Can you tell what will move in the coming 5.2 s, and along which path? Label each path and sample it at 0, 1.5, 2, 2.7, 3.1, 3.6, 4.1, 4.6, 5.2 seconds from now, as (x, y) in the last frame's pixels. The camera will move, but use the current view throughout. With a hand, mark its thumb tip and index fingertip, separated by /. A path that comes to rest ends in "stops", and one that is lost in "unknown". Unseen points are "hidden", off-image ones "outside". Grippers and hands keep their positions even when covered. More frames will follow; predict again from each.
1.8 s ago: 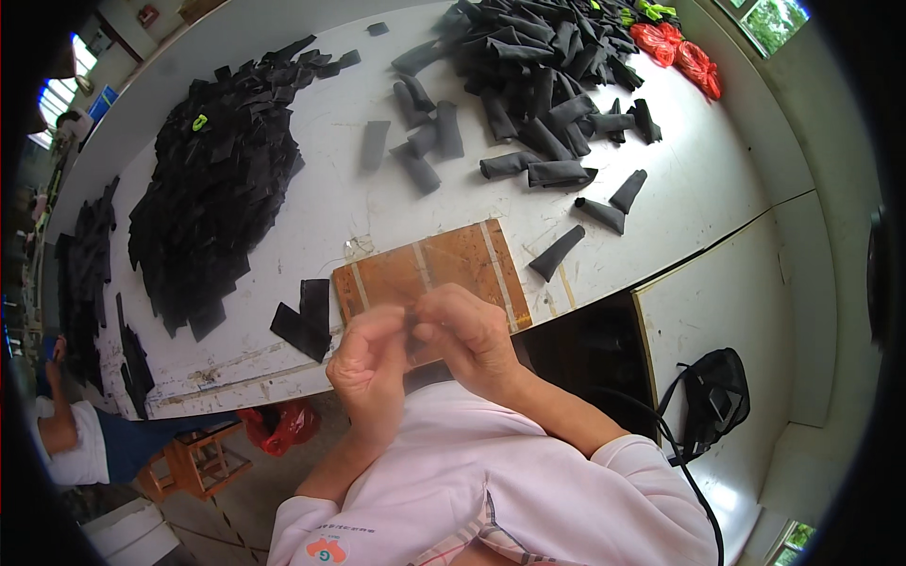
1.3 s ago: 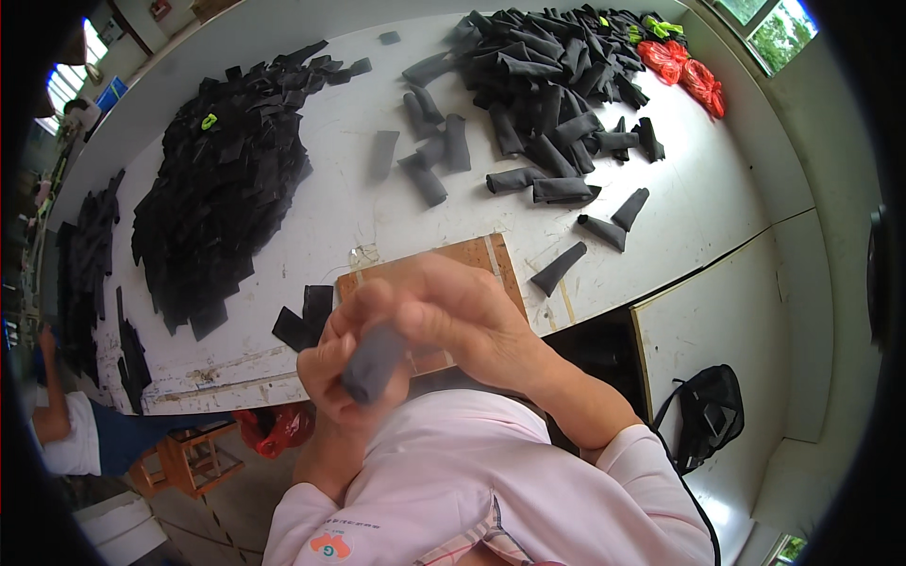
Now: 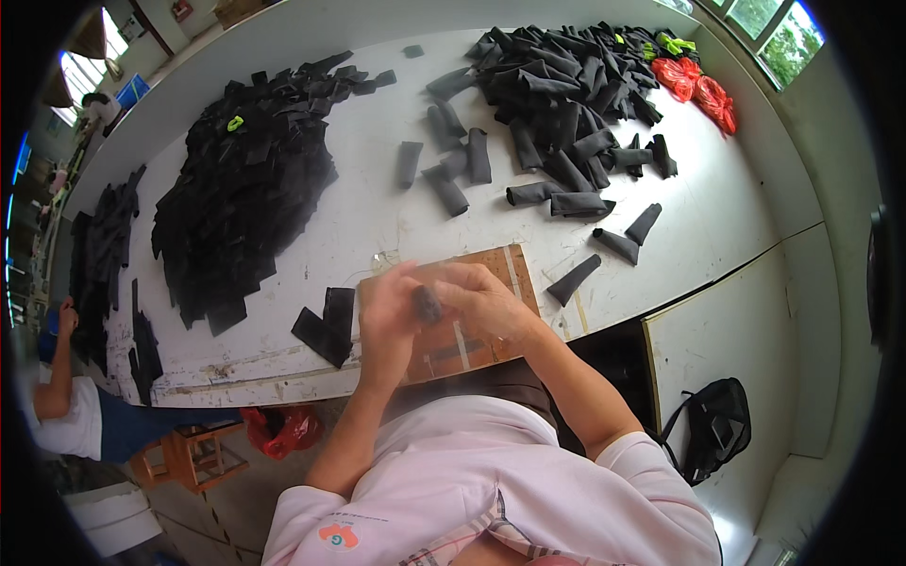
dark grey fabric sleeve: (426, 304) (452, 295) (431, 301) hidden hidden hidden hidden hidden hidden
dark grey fabric sleeve: (338, 311) (338, 311) (338, 311) (370, 297) (441, 355) (454, 359) (451, 292) (441, 317) (436, 319)
left hand: (425, 297)/(418, 275) (432, 295)/(437, 279) (394, 294)/(406, 285) (363, 289)/(357, 286) (410, 340)/(417, 325) (432, 345)/(439, 340) (439, 320)/(435, 314) (429, 321)/(425, 304) (426, 315)/(429, 305)
right hand: (435, 281)/(441, 301) (447, 320)/(451, 307) (439, 322)/(446, 318) (449, 343)/(461, 338) (451, 353)/(461, 348) (468, 346)/(467, 333) (464, 318)/(461, 312) (456, 320)/(457, 331) (447, 312)/(454, 310)

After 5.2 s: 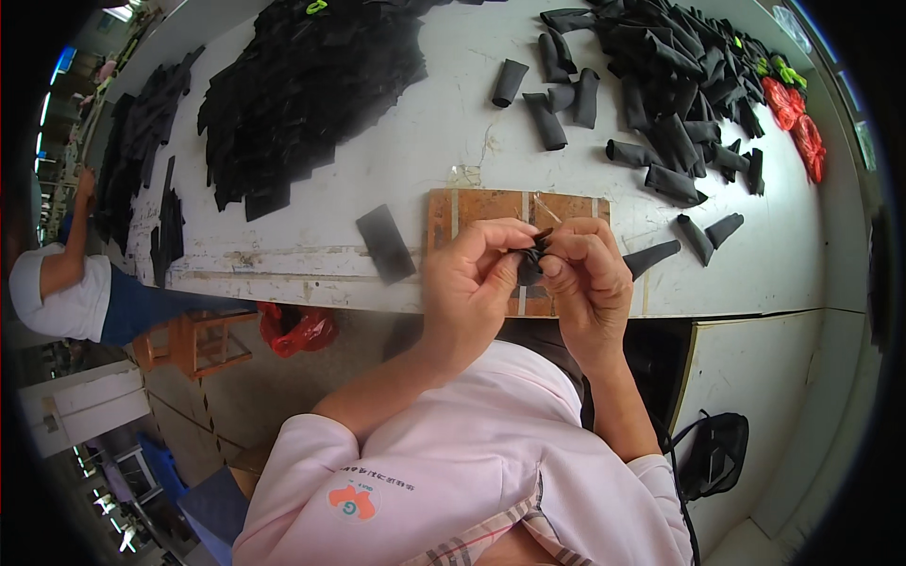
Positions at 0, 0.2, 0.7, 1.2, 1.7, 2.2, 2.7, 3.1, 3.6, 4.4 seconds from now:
dark grey fabric sleeve: (531, 262) (524, 253) (534, 350) (527, 185) (511, 176) (530, 245) (526, 229) (511, 209) (538, 258) (520, 233)
left hand: (517, 253)/(526, 243) (509, 240)/(511, 228) (508, 302)/(583, 236) (492, 175)/(513, 160) (474, 165)/(501, 144) (516, 236)/(526, 219) (493, 205)/(531, 187) (476, 195)/(507, 172) (513, 230)/(525, 197) (492, 243)/(498, 230)
right hand: (542, 257)/(550, 257) (540, 249)/(549, 249) (592, 273)/(582, 279) (551, 185)/(542, 213) (532, 177)/(525, 212) (539, 209)/(538, 232) (543, 197)/(536, 226) (519, 195)/(519, 222) (533, 214)/(522, 234) (522, 266)/(533, 245)

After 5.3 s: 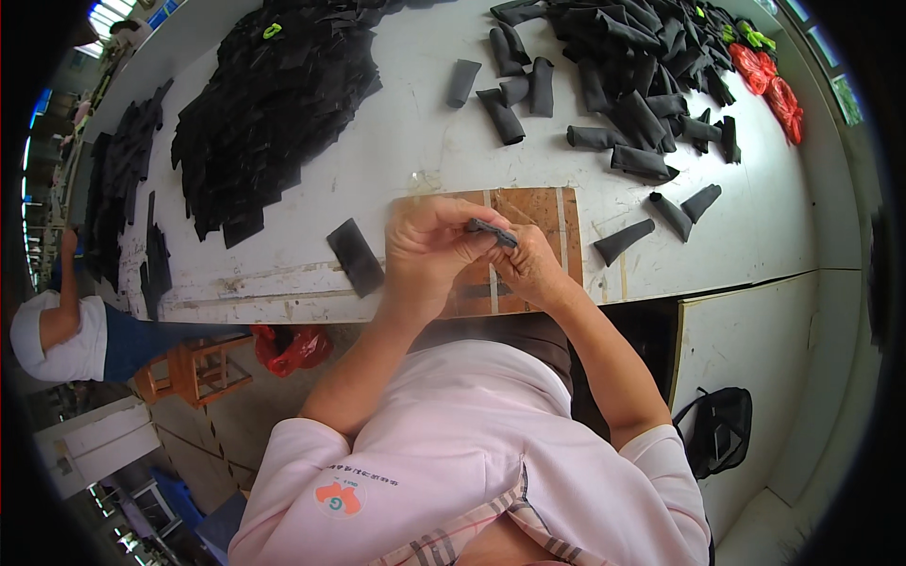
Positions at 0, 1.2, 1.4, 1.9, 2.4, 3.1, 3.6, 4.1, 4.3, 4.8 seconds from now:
dark grey fabric sleeve: (491, 232) (470, 225) (645, 56) hidden hidden hidden hidden hidden hidden hidden
dark grey fabric sleeve: (355, 258) (355, 258) (359, 255) (430, 248) (486, 273) (493, 274) (470, 284) (481, 263) (466, 261) (465, 263)
left hand: (491, 238)/(494, 218) (410, 212)/(420, 206) (346, 233)/(323, 225) (398, 238)/(418, 230) (481, 301)/(485, 306) (493, 290)/(490, 286) (456, 270)/(457, 269) (447, 272)/(439, 257) (446, 286)/(436, 264) (453, 290)/(452, 268)
right hand: (482, 255)/(474, 241) (477, 256)/(499, 254) (582, 105)/(548, 135) (440, 325)/(460, 266) (493, 271)/(500, 267) (491, 297)/(512, 292) (466, 316)/(484, 297) (474, 284)/(478, 276) (472, 289)/(474, 276) (470, 283)/(472, 281)

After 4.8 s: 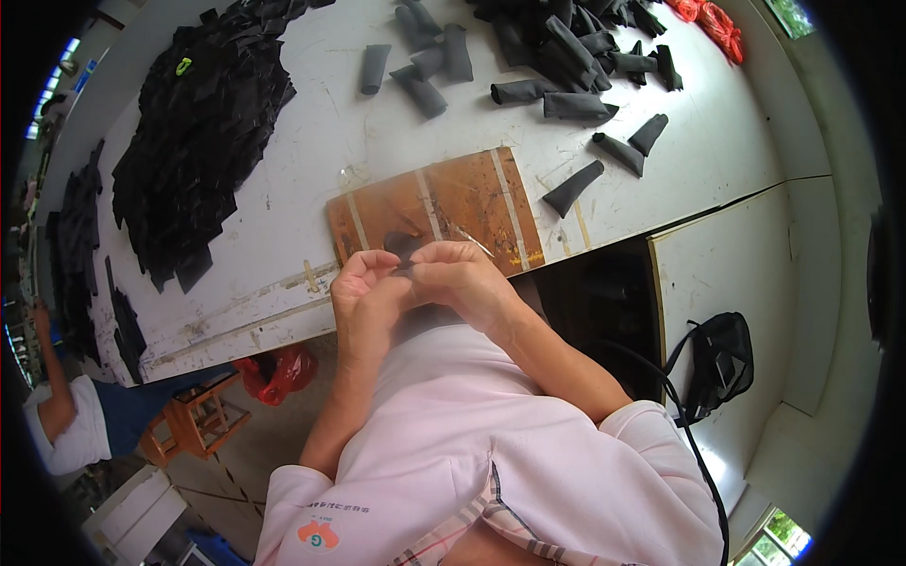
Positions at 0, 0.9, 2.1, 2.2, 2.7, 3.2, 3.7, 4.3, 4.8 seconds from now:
dark grey fabric sleeve: (403, 250) (415, 269) (401, 220) (408, 220) (379, 207) (418, 201) (376, 210) (362, 201) hidden
left hand: (401, 280)/(394, 258) (418, 288)/(416, 247) (387, 210)/(391, 183) (405, 218)/(391, 182) (383, 228)/(380, 218) (445, 210)/(438, 207) (337, 212)/(358, 193) (362, 197)/(382, 193) (317, 188)/(316, 184)
right hand: (416, 269)/(417, 267) (420, 249)/(428, 254) (405, 184)/(412, 210) (398, 193)/(408, 214) (420, 230)/(427, 213) (445, 225)/(437, 226) (423, 233)/(432, 224) (430, 213)/(454, 221) (466, 161)/(473, 162)

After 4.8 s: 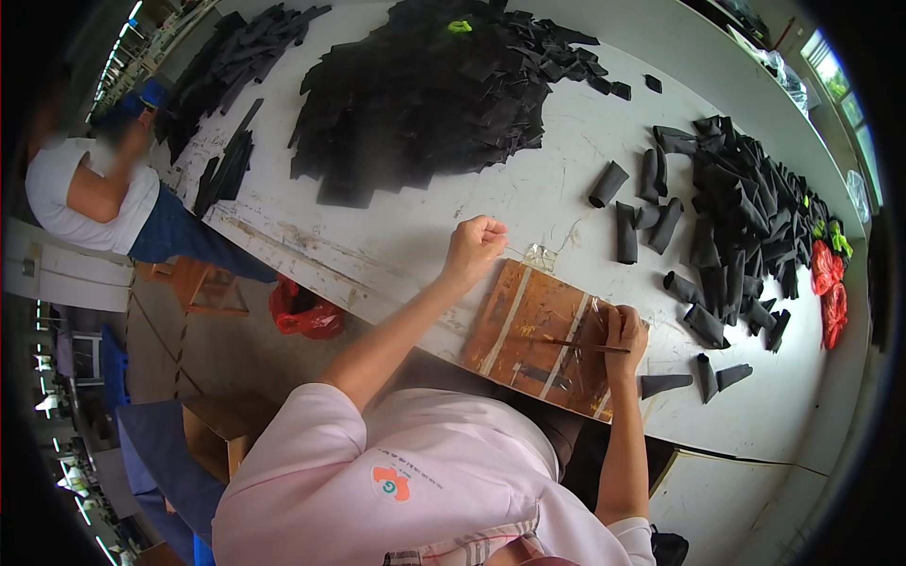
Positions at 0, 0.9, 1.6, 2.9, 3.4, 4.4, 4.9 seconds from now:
bunch of black fabric pieces: hidden (500, 80) (484, 71) (510, 168) (519, 242) (516, 253) (516, 253)
dark grey fabric sleeve: hidden hidden hidden hidden hidden (571, 219) (541, 393)
left hand: (505, 238)/(504, 233) (510, 96)/(486, 65) (473, 71)/(473, 67) (468, 191)/(497, 171) (497, 273)/(518, 257) (567, 209)/(562, 200) (531, 378)/(535, 354)
right hand: (614, 310)/(616, 313) (608, 317)/(610, 321) (609, 318)/(610, 321) (611, 315)/(614, 317) (613, 310)/(614, 314) (612, 312)/(613, 316) (547, 401)/(543, 389)

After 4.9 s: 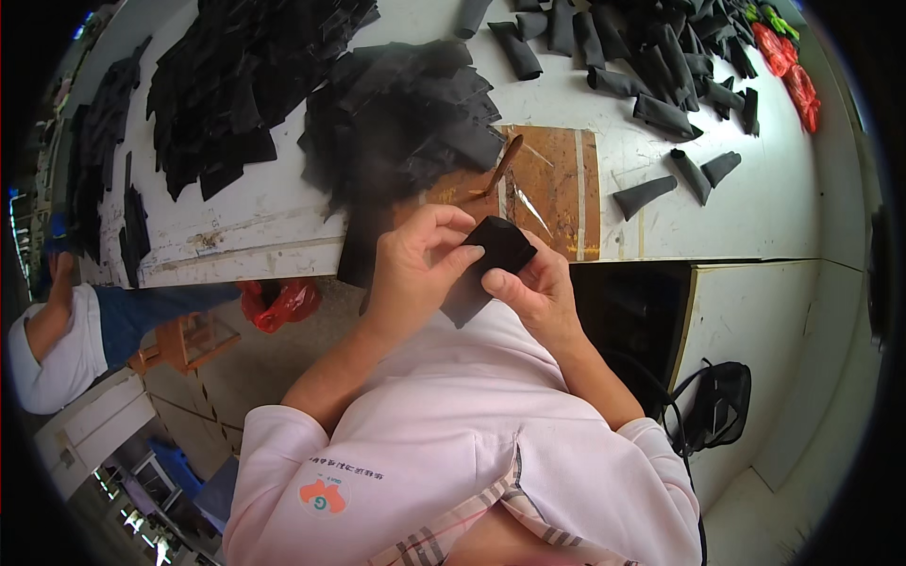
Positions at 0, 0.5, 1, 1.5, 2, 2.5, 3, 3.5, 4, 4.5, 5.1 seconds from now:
dark grey fabric sleeve: (490, 262) (545, 207) (559, 191) (561, 192) (561, 192) (541, 222) (535, 240) (512, 218) (503, 217) (522, 283) (530, 195)
flat black fabric piece: hidden hidden hidden outside (427, 28) hidden hidden hidden hidden hidden hidden
left hand: (472, 250)/(462, 219) (356, 246)/(340, 250) (367, 16)/(357, 1) outside (385, 43)/(390, 39) (488, 246)/(489, 235) (520, 236)/(522, 238) (509, 233)/(511, 230) (490, 233)/(491, 205) (503, 292)/(534, 242) (500, 162)/(523, 121)
right hand: (495, 270)/(491, 257) (559, 191)/(562, 208) (580, 179)/(587, 189) (580, 183)/(585, 189) (583, 179)/(589, 191) (546, 210)/(559, 218) (547, 251)/(549, 233) (523, 247)/(527, 229) (514, 237)/(514, 248) (538, 242)/(535, 247) (564, 133)/(556, 173)

